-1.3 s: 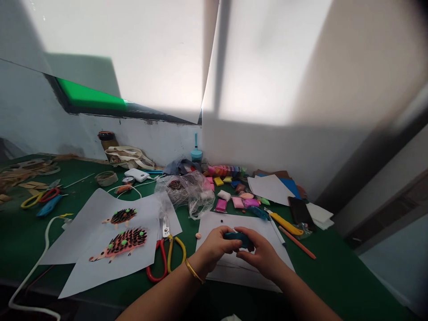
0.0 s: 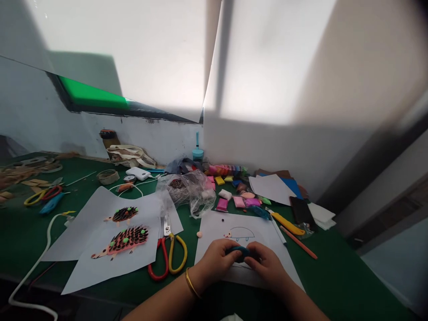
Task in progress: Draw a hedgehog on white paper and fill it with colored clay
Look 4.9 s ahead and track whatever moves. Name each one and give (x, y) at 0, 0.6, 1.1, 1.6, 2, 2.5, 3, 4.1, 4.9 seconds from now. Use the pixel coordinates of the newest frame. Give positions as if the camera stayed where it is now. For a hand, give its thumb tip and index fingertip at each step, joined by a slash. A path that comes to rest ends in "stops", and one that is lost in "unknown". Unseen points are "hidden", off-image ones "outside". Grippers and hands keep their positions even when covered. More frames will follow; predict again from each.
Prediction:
dark teal clay piece: (239, 253) (239, 257) (236, 243) (244, 237) (244, 244) (234, 238) (235, 241) (244, 243) (243, 241)
left hand: (241, 254)/(245, 256) (242, 261)/(244, 257) (235, 241)/(236, 243) (240, 232)/(242, 234) (240, 237)/(241, 236) (240, 237)/(235, 235) (241, 239)/(237, 236) (243, 244)/(241, 242) (241, 243)/(239, 238)
right hand: (244, 255)/(245, 257) (253, 239)/(247, 244) (240, 241)/(239, 242) (241, 241)/(242, 230) (239, 246)/(238, 247) (243, 242)/(241, 247) (241, 245)/(239, 248) (246, 241)/(245, 233) (239, 248)/(239, 231)

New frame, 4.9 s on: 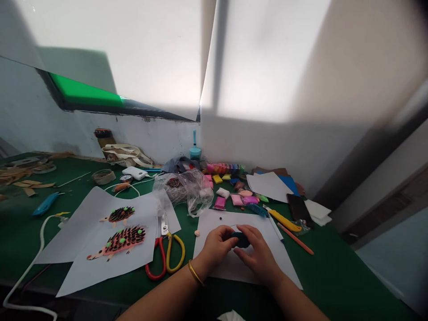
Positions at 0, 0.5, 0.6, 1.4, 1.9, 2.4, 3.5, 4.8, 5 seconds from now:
dark teal clay piece: (241, 239) (243, 241) (243, 239) (238, 237) (239, 241) (236, 240) (237, 245) stops
left hand: (239, 241)/(237, 236) (237, 239)/(237, 235) (233, 234)/(234, 230) (233, 235)/(233, 228) (234, 236)/(235, 234) (233, 233)/(236, 231) (236, 234)/(240, 230) (235, 233)/(235, 234) (233, 232)/(235, 230)
right hand: (237, 246)/(236, 229) (238, 247)/(235, 228) (240, 245)/(238, 225) (241, 239)/(237, 226) (240, 238)/(238, 223) (240, 239)/(238, 230) (241, 234)/(240, 230) (238, 242)/(236, 230) (237, 243)/(236, 229)

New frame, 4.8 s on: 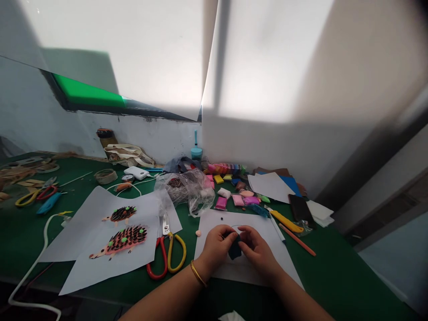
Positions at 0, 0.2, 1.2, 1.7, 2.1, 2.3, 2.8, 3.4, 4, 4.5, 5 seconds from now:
right hand: (239, 242)/(238, 230) (239, 244)/(237, 229) (242, 239)/(242, 232) (242, 236)/(242, 233) (241, 239)/(243, 236) (241, 240)/(242, 237) (241, 240)/(241, 236) (241, 239)/(238, 239) (241, 240)/(239, 240) (243, 238)/(243, 229) (241, 239)/(240, 237)

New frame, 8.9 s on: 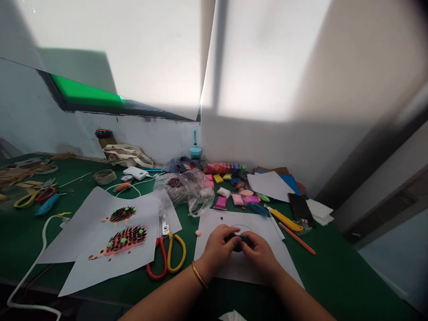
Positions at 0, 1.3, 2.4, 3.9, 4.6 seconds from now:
right hand: (239, 241)/(237, 242) (241, 238)/(237, 239) (243, 236)/(238, 229) (243, 245)/(238, 224) (238, 246)/(240, 222)

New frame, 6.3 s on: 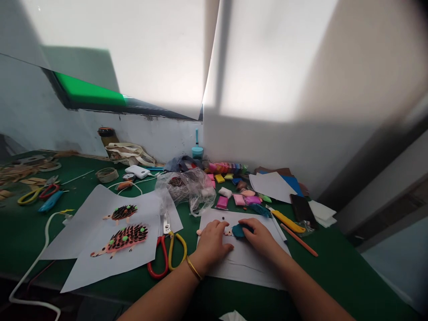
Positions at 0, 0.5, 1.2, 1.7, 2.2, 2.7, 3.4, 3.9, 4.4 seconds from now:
dark teal clay piece: (241, 231) (240, 231) (242, 245) (243, 247) (242, 243) (245, 230) (238, 230) (240, 234) (240, 234)
left hand: (231, 247)/(230, 225) (234, 230)/(230, 222) (237, 236)/(238, 231) (238, 238)/(242, 232) (238, 237)/(241, 228) (227, 225)/(229, 217) (231, 236)/(230, 224) (232, 232)/(235, 225) (233, 231)/(236, 223)
right hand: (244, 229)/(238, 222) (241, 234)/(242, 222) (242, 230)/(241, 233) (244, 230)/(243, 230) (244, 229)/(243, 227) (246, 225)/(242, 221) (239, 225)/(234, 222) (240, 229)/(236, 224) (240, 228)/(237, 225)

